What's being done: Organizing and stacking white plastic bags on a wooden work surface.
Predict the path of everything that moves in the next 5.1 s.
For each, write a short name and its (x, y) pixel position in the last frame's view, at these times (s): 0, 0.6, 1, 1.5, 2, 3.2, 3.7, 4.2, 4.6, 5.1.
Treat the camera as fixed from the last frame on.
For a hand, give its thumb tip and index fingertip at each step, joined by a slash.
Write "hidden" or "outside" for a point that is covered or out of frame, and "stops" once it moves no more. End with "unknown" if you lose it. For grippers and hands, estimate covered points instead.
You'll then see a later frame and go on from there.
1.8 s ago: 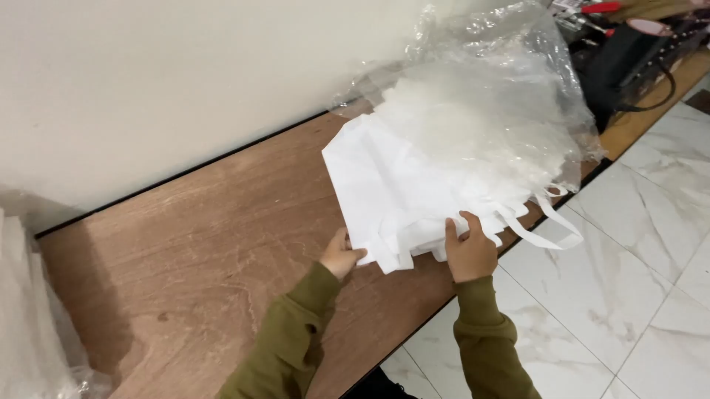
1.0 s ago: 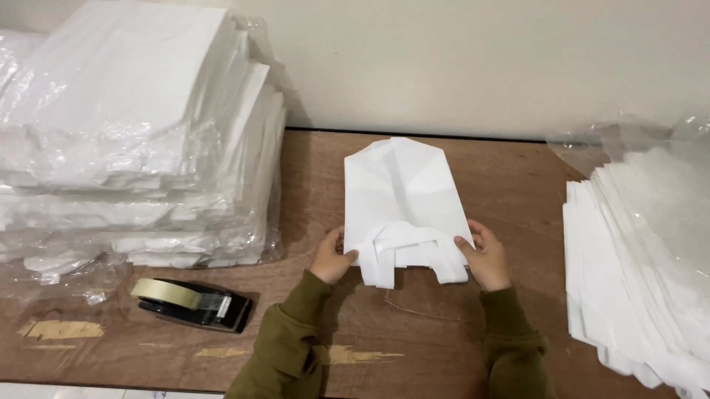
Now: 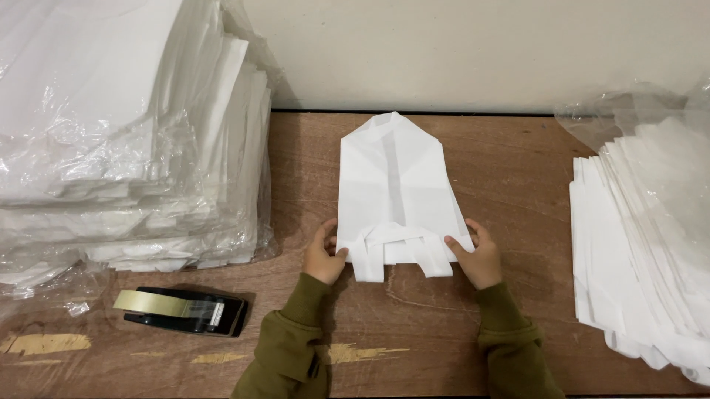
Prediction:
folded white tote bag: (396, 194) (394, 196) (383, 196) (374, 195) (369, 190) stops
clear plastic packaging: (660, 155) (660, 155) (660, 155) (660, 155) outside outside outside outside outside outside
stack of white tote bags: (646, 249) (646, 249) (646, 249) (646, 249) (646, 249) (646, 249) (646, 249) (646, 249) (646, 249) (676, 251)
left hand: (346, 247)/(335, 221) (349, 248)/(341, 227) (347, 251)/(338, 235) (343, 253)/(331, 227) (703, 212)/(623, 226) outside/(699, 251) outside outside outside outside/(635, 240)
right hand: (448, 237)/(468, 223) (456, 227)/(467, 222) (452, 232)/(462, 225) (492, 239)/(496, 228) outside outside outside outside outside outside

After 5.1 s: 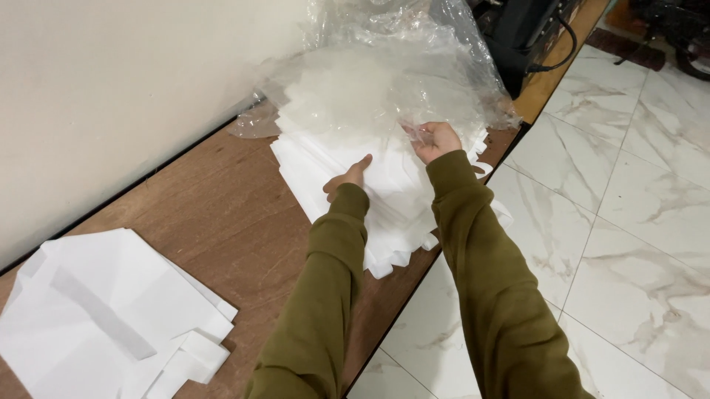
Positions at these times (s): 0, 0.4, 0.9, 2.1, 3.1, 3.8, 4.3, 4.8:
clear plastic packaging: (383, 75) (381, 76) (381, 73) (388, 74) (393, 100) (403, 102) stops
stack of white tote bags: (366, 172) (369, 173) (363, 179) (352, 194) (250, 268) (235, 258) (272, 210) (267, 220)
folded white tote bag: hidden hidden hidden hidden (252, 239) (243, 232) (278, 187) (275, 190)
left hand: (372, 156)/(332, 191) (374, 154)/(333, 187) (350, 177)/(318, 184) (337, 193)/(303, 200) (236, 265)/(201, 278) (223, 257)/(189, 266) (270, 210)/(239, 219) (269, 232)/(230, 225)
right hand: (422, 127)/(417, 126) (420, 129)/(415, 129) (426, 129)/(422, 129) (438, 133)/(432, 133) (425, 163)/(484, 168) (358, 190)/(351, 175) (376, 172)/(376, 169) (350, 188)/(363, 183)

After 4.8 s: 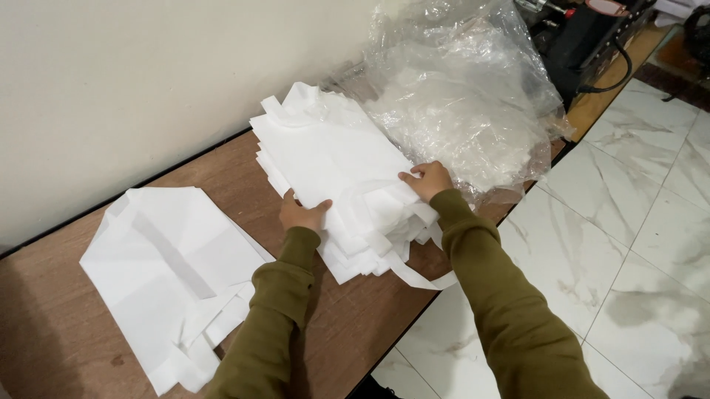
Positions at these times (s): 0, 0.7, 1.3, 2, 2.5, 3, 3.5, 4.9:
stack of white tote bags: (342, 181) (331, 205) stops
folded white tote bag: (335, 166) (322, 171) (324, 171) (295, 184) (199, 172) (64, 223) (137, 231) (160, 286)
left hand: (327, 201)/(291, 192) (308, 216)/(284, 210) (302, 205)/(285, 202) (267, 224)/(245, 216) (163, 228)/(135, 214) (35, 352)/outside (88, 341)/(47, 354) (116, 358)/(79, 340)
right hand: (402, 173)/(412, 172) (384, 182)/(399, 171) (405, 170)/(403, 156) (342, 188)/(362, 180) (281, 172)/(290, 153) (212, 245)/(220, 229) (238, 248)/(241, 237) (243, 267)/(237, 253)

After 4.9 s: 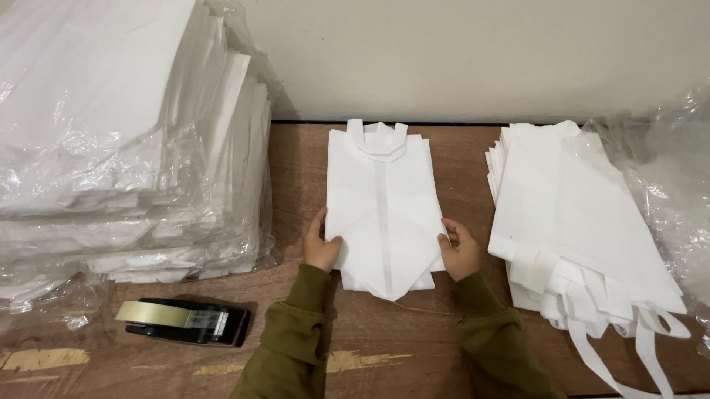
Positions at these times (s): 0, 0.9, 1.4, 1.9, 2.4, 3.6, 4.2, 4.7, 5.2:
folded white tote bag: (575, 213) (575, 213) (575, 213) (589, 211) (586, 218) (570, 214) (400, 166) (376, 199) (374, 196)
left hand: (342, 237)/(326, 209) (336, 232)/(330, 215) (478, 225)/(470, 222) (524, 231)/(493, 224) (508, 225)/(487, 230) (493, 222)/(475, 213) (349, 214)/(330, 196) (336, 243)/(325, 219) (340, 244)/(328, 226)
right hand: (442, 236)/(443, 222) (438, 239)/(435, 229) (633, 266)/(639, 262) (596, 259)/(621, 267) (602, 265)/(623, 272) (626, 261)/(643, 253) (455, 212)/(460, 202) (431, 236)/(430, 230) (420, 233)/(426, 223)

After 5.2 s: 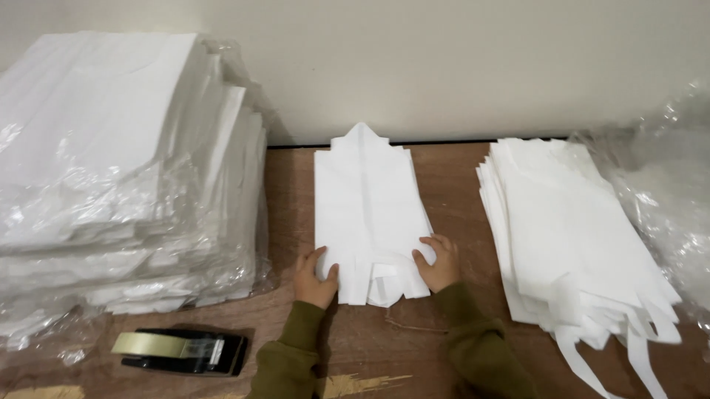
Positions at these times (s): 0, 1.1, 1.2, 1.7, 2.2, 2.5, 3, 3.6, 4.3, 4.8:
folded white tote bag: (575, 227) (575, 227) (575, 227) (578, 224) (575, 230) (585, 233) (617, 250) (387, 160) (367, 214) (360, 208)
left hand: (337, 265)/(324, 248) (446, 220)/(447, 216) (499, 229)/(491, 225) (539, 271)/(511, 247) (530, 270)/(508, 254) (540, 261)/(518, 238) (525, 234)/(528, 229) (320, 221)/(293, 198) (313, 249)/(315, 237) (340, 300)/(332, 277)
right hand: (416, 250)/(421, 240) (588, 231)/(591, 220) (641, 244)/(644, 236) (628, 285)/(664, 285) (625, 291)/(657, 287) (660, 274)/(672, 271) outside (451, 233)/(471, 206) (432, 248)/(427, 240) (408, 302)/(400, 270)

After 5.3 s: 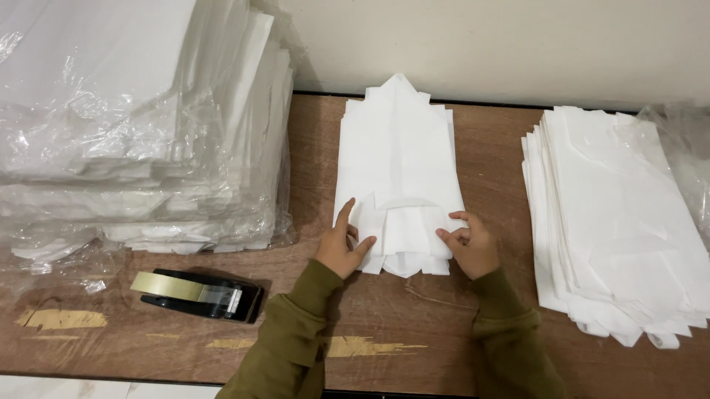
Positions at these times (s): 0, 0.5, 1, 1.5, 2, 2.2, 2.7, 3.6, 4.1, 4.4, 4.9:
folded white tote bag: (619, 211) (619, 211) (619, 211) (619, 211) (619, 211) (619, 211) (624, 214) (613, 212) (602, 210) (597, 206) (595, 187)
left hand: (371, 237)/(350, 202) (376, 237)/(376, 227) (373, 233)/(374, 222) (376, 236)/(374, 225) (393, 204)/(390, 202) (495, 205)/(489, 194) (612, 252)/(572, 234) (579, 241)/(551, 228) (552, 234)/(537, 223) (551, 230)/(537, 220) (553, 237)/(541, 217)
right hand: (441, 232)/(452, 220) (437, 228)/(439, 217) (429, 234)/(422, 220) (445, 231)/(433, 220) (532, 234)/(532, 223) (638, 262)/(642, 251) outside (689, 270)/(702, 278) (709, 253)/(707, 264) (692, 263)/(693, 256) outside/(703, 212)

